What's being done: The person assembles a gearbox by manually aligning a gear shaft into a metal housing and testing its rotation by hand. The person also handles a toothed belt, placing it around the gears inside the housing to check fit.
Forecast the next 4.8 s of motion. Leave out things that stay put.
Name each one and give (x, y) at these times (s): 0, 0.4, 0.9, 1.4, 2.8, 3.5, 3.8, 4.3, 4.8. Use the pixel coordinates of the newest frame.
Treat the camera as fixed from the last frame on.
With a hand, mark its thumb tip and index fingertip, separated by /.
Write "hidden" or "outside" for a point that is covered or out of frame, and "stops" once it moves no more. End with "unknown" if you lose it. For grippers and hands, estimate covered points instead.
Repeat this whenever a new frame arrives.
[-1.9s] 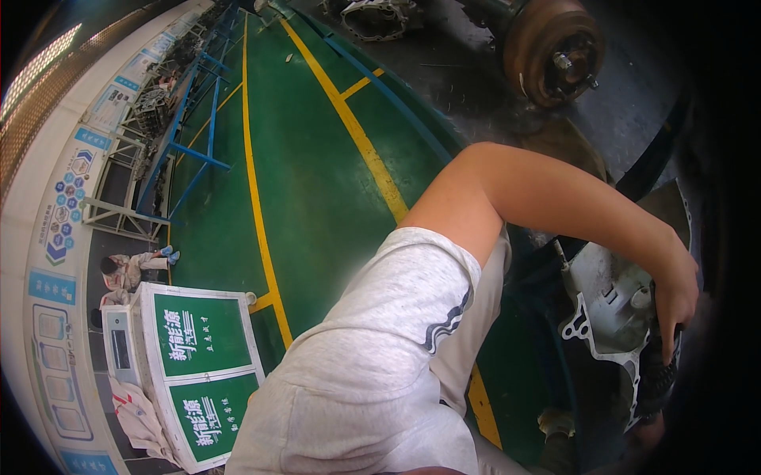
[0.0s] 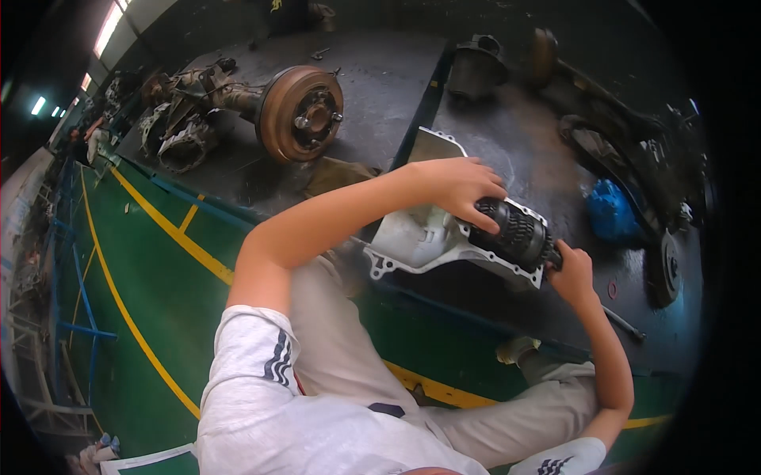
steel gear shaft: (511, 232) (508, 224) (504, 214) (505, 205) (516, 238) stops
left hand: (489, 233)/(497, 200) (495, 212)/(492, 183) (448, 185)/(458, 173) (434, 162)/(428, 166) (324, 179)/(322, 176) (302, 156)/(295, 151) (300, 159)/(294, 152) (342, 210)/(342, 182) outside
right hand: (552, 265)/(556, 251) (550, 258)/(551, 248) (548, 251)/(551, 239) (549, 246)/(553, 233) (592, 325)/(594, 318) (590, 321)/(595, 313) (589, 317)/(590, 312) (593, 315)/(601, 316) (589, 322)/(594, 317)

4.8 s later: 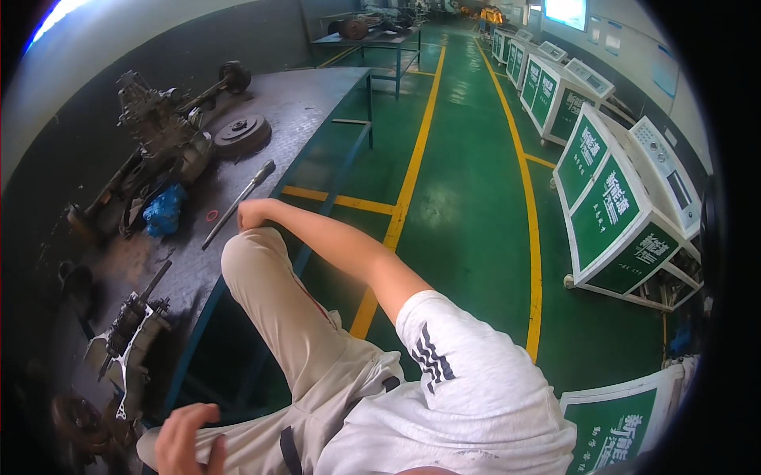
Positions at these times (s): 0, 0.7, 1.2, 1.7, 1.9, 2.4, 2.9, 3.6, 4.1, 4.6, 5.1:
left hand: (218, 434)/(216, 406) (317, 411)/(289, 392) (341, 413)/(317, 385) (345, 439)/(316, 402) (319, 460)/(286, 427) outside/(248, 473) outside/(294, 470) outside/(227, 469) outside outside/(235, 469) outside
right hand: (238, 236)/(239, 229) (179, 264)/(166, 250) (179, 271)/(170, 257) stops

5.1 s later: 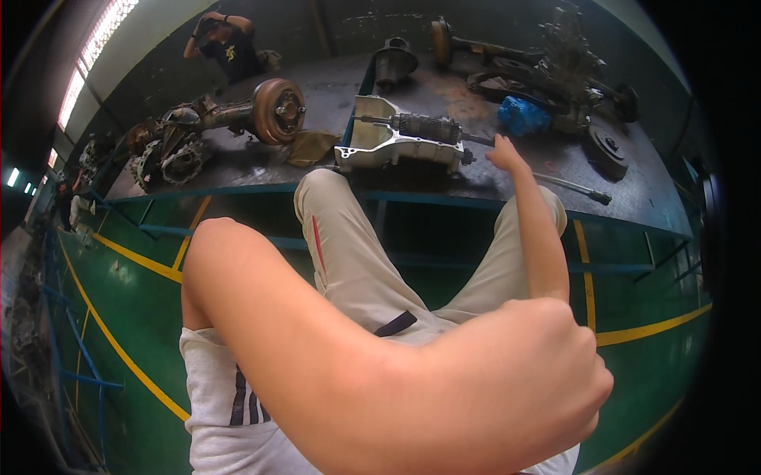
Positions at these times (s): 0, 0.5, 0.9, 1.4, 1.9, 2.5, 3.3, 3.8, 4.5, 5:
left hand: (496, 396)/(509, 374) (489, 389)/(517, 352) (518, 378)/(546, 354) (552, 414)/(563, 401) (471, 405)/(491, 375) (515, 383)/(542, 344) (479, 402)/(507, 369) (517, 387)/(581, 370) (591, 395)/(633, 355) (511, 389)/(551, 365)

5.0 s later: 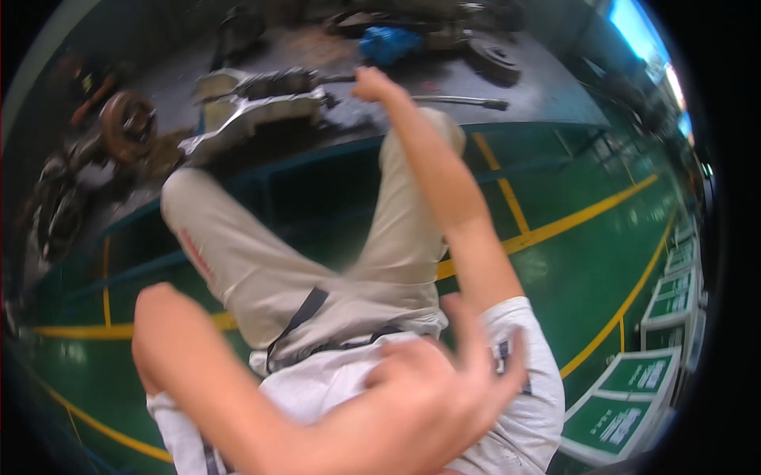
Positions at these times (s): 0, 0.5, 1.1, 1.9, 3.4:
steel gear shaft: (283, 83) (287, 81) (281, 83) (286, 85) (292, 103)
left hand: (453, 364)/(494, 320) (579, 356)/(581, 322) (432, 376)/(440, 346) (520, 301)/(526, 292) (219, 121)/(217, 107)
right hand: (349, 97)/(355, 81) (357, 92)/(362, 72) (354, 93)/(357, 74) (361, 91)/(354, 71) (369, 103)/(367, 98)

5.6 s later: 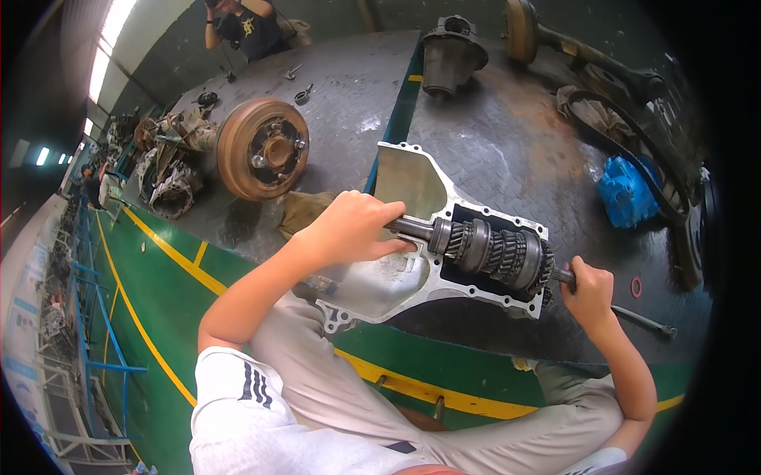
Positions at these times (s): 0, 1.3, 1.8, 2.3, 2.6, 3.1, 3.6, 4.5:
steel gear shaft: (493, 252) (492, 251) (483, 253) (465, 244) (458, 239) (466, 239) (458, 239) (470, 252)
left hand: (408, 248)/(387, 223) (393, 239)/(388, 224) (381, 237)/(384, 216) (348, 223)/(359, 194) (352, 221)/(357, 199) (368, 208)/(369, 194) (348, 213)/(360, 185) (367, 231)/(371, 216)
right hand: (565, 277)/(576, 275) (563, 284)/(571, 272) (558, 286)/(564, 279) (553, 285)/(556, 283) (543, 269)/(553, 265) (536, 279)/(543, 281) (545, 280)/(548, 275) (641, 173)/(674, 156)

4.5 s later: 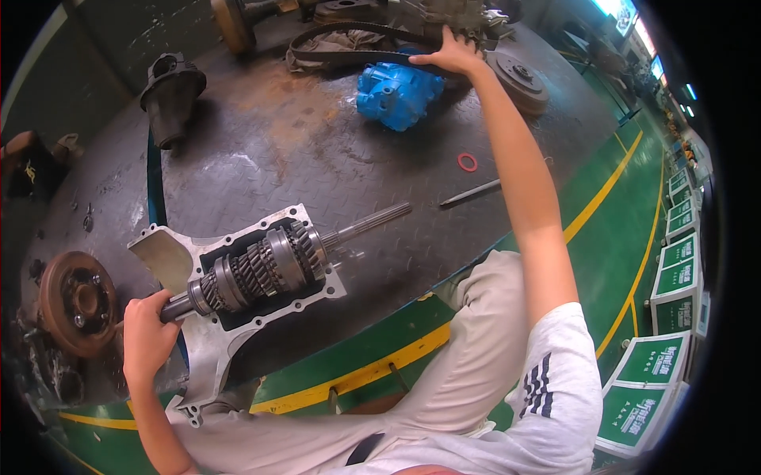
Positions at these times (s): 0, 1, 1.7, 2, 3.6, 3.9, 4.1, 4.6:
black toothed belt: (371, 45) (377, 36) (293, 111) (339, 112) (201, 259) (124, 290) (127, 280) hidden
left hand: (176, 320)/(170, 305) (178, 312)/(172, 299) (145, 272)/(113, 234) (210, 306)/(177, 233) (116, 351)/(106, 320) unknown
right hand: (411, 63)/(445, 23) (440, 45)/(446, 35) (392, 58)/(393, 37) (448, 53)/(429, 35) (117, 138)/(126, 116) (155, 354)/(137, 262) (171, 386)/(139, 290) (184, 414)/(103, 306)

